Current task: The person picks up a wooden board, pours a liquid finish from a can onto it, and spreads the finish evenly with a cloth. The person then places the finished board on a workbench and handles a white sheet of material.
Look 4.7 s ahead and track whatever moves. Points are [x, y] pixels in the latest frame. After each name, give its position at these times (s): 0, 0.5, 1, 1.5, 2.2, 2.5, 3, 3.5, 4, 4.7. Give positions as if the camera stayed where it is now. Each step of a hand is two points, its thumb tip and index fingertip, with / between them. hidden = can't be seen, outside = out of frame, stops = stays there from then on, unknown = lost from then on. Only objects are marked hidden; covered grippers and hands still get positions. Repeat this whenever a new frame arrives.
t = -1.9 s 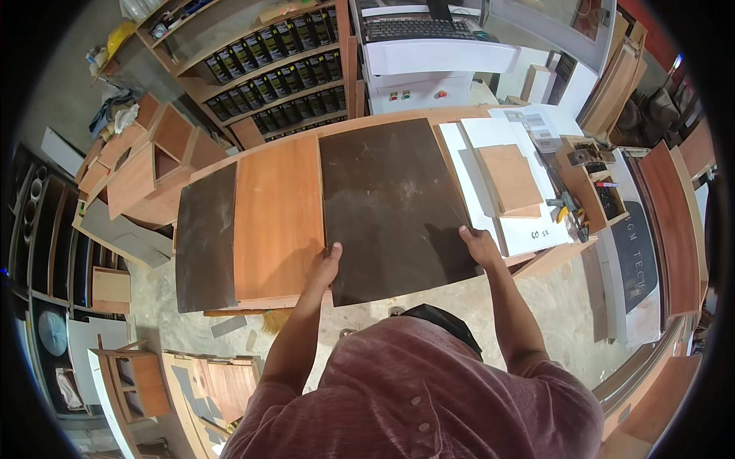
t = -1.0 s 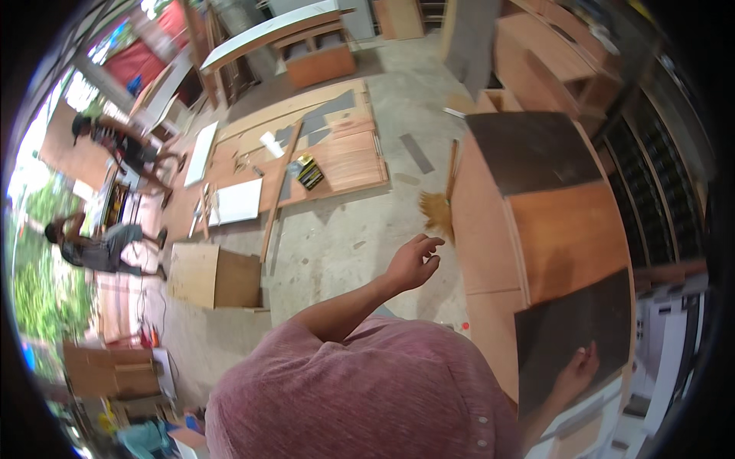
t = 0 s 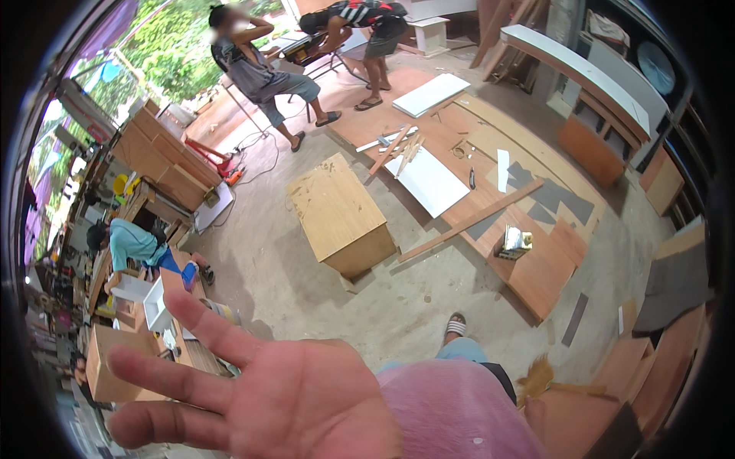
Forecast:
plywood board with one white face: [426, 178] [426, 178] [426, 178] [426, 178] [426, 178] [426, 178] [437, 171] [446, 168] [445, 153] [398, 141]
right hand: [525, 398]/[528, 405] [540, 254]/[545, 260] [518, 256]/[524, 260] [468, 230]/[468, 232] [446, 215]/[447, 234] [445, 220]/[444, 232] [450, 191]/[449, 196] [454, 173]/[456, 177] [476, 122]/[479, 129] [443, 89]/[449, 95]

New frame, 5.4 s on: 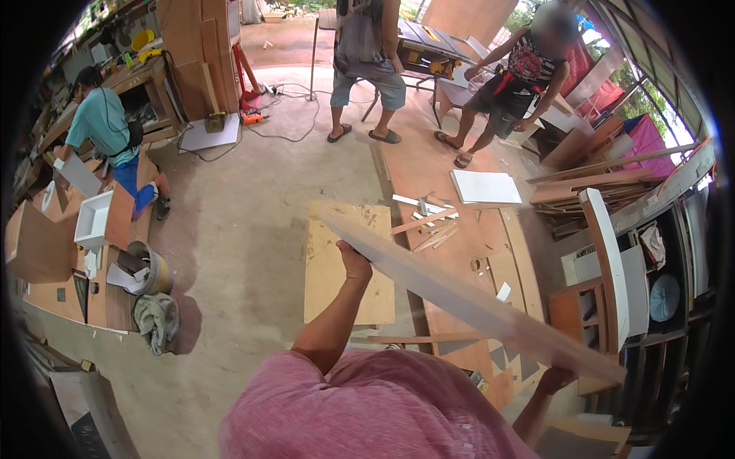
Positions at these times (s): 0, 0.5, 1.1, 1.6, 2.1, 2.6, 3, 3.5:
plywood board with one white face: [459, 293] [463, 332] [505, 313] [551, 320] [540, 320] [514, 296] [503, 251] [505, 205]
left hand: [333, 241]/[361, 232] [299, 234]/[346, 237] [453, 248]/[461, 214] [464, 308]/[468, 287] [423, 307]/[431, 272] [557, 311]/[548, 297] [592, 284]/[574, 272] [626, 257]/[610, 236]
right hand: [578, 365]/[572, 354] [574, 379]/[578, 376] [555, 322]/[588, 324] [616, 339]/[631, 350] [609, 348]/[630, 342] [592, 294]/[613, 284] [568, 271]/[577, 265] [513, 278]/[521, 276]

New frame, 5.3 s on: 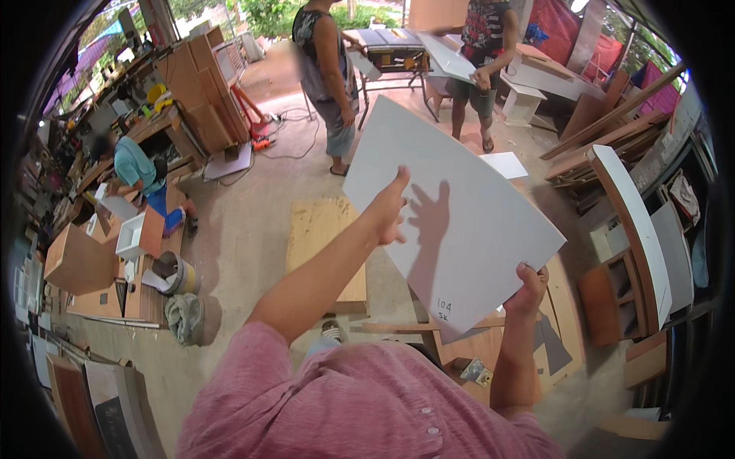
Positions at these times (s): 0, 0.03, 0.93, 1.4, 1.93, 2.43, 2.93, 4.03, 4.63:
plywood board with one white face: [448, 212] [446, 223] [333, 240] [323, 243] [324, 239] [328, 248] [325, 244] [331, 251] [331, 251]
left hand: [406, 163]/[402, 189] [398, 159]/[401, 190] [301, 245]/[310, 242] [301, 268]/[303, 266] [298, 262]/[292, 260] [295, 312]/[288, 314] [294, 311]/[288, 311] [264, 308]/[265, 307] [330, 339]/[322, 336]
right hand: [515, 268]/[514, 247] [504, 275]/[503, 253] [383, 266]/[386, 275] [359, 272]/[366, 284] [361, 273]/[371, 278] [367, 323]/[374, 323] [363, 309]/[369, 312] [373, 451]/[371, 453] outside

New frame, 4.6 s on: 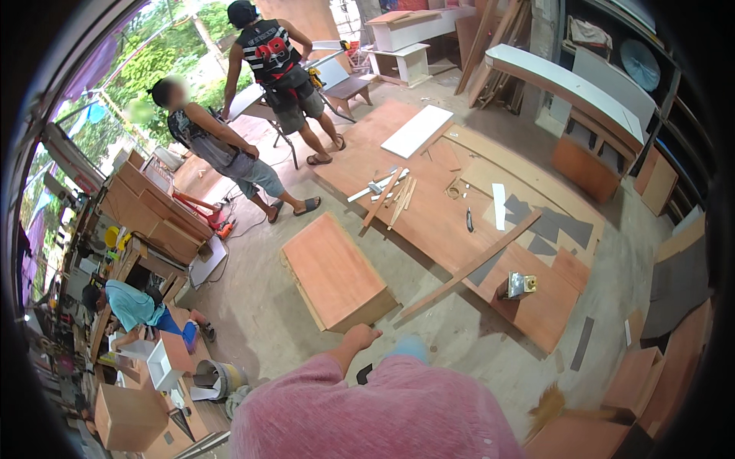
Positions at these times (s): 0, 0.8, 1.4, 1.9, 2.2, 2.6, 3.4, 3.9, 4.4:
black and yellow adhesive can: [516, 287] [516, 287] [516, 287] [516, 287] [513, 290] [513, 292] [381, 394] [281, 442] [237, 370]
flat dark gray glue spreader: [516, 285] [516, 285] [509, 285] [532, 275] [581, 320] [582, 353] [469, 261] hidden hidden
left hand: [374, 334]/[366, 338] [403, 304]/[400, 309] [418, 414]/[415, 412] [454, 367]/[445, 357] [500, 309]/[500, 285] [504, 301]/[503, 284] [390, 413]/[331, 407] [308, 454]/outside [257, 397]/[203, 385]
right hand: [518, 412]/[515, 415] [553, 365]/[552, 367] [503, 305]/[502, 309] [525, 299]/[526, 296] [581, 342]/[581, 337] [579, 377]/[577, 374] [468, 264]/[463, 281] [312, 368]/[307, 383] [263, 355]/[260, 370]

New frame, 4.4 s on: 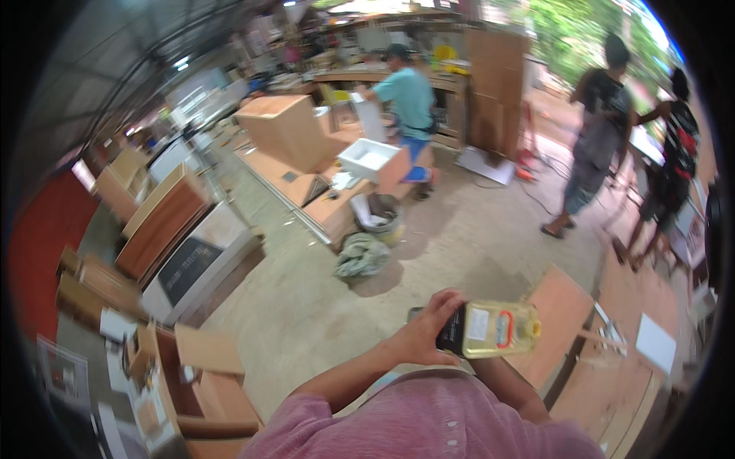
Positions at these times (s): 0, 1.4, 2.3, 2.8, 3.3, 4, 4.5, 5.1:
black and yellow adhesive can: [487, 329] [551, 267] [577, 282] [585, 284] [586, 285] [587, 285] [585, 280] [583, 273]
flat dark gray glue spreader: hidden [525, 429] [556, 375] [568, 335] [570, 332] [569, 332] [573, 328] [564, 329]
left hand: [457, 355]/[457, 293] [544, 276]/[567, 262] [565, 289]/[584, 293] [571, 289]/[590, 296] [571, 290]/[591, 300] [572, 290]/[589, 299] [570, 286]/[588, 291] [563, 268]/[582, 261]
right hand: [472, 308]/[453, 307] [503, 450]/[503, 446] [520, 383]/[535, 380] [546, 342]/[557, 335] [550, 338]/[560, 332] [548, 338]/[558, 332] [551, 336]/[561, 330] [542, 339]/[547, 336]

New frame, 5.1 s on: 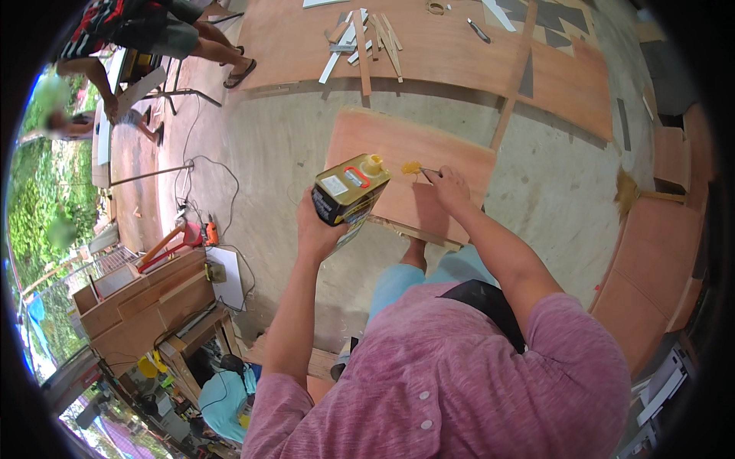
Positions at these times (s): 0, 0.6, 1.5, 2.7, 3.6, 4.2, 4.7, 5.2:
black and yellow adhesive can: [348, 197] [311, 270] [384, 360] [403, 355] [405, 353] [403, 345] [437, 338] [450, 332]
flat dark gray glue spreader: [431, 174] [428, 176] [407, 173] [477, 197] [484, 183] [426, 143] [448, 147] [470, 146]
left hand: [345, 224]/[314, 186] [316, 288]/[282, 276] [396, 380]/[370, 380] [417, 375]/[384, 375] [421, 372]/[388, 372] [421, 364]/[388, 364] [457, 355]/[422, 363] [472, 347]/[443, 356]
right hand: [436, 185]/[427, 175] [439, 183]/[432, 176] [412, 187]/[412, 179] [486, 205]/[475, 204] [495, 190]/[481, 189] [439, 143]/[427, 148] [464, 152]/[451, 156] [481, 148]/[469, 153]

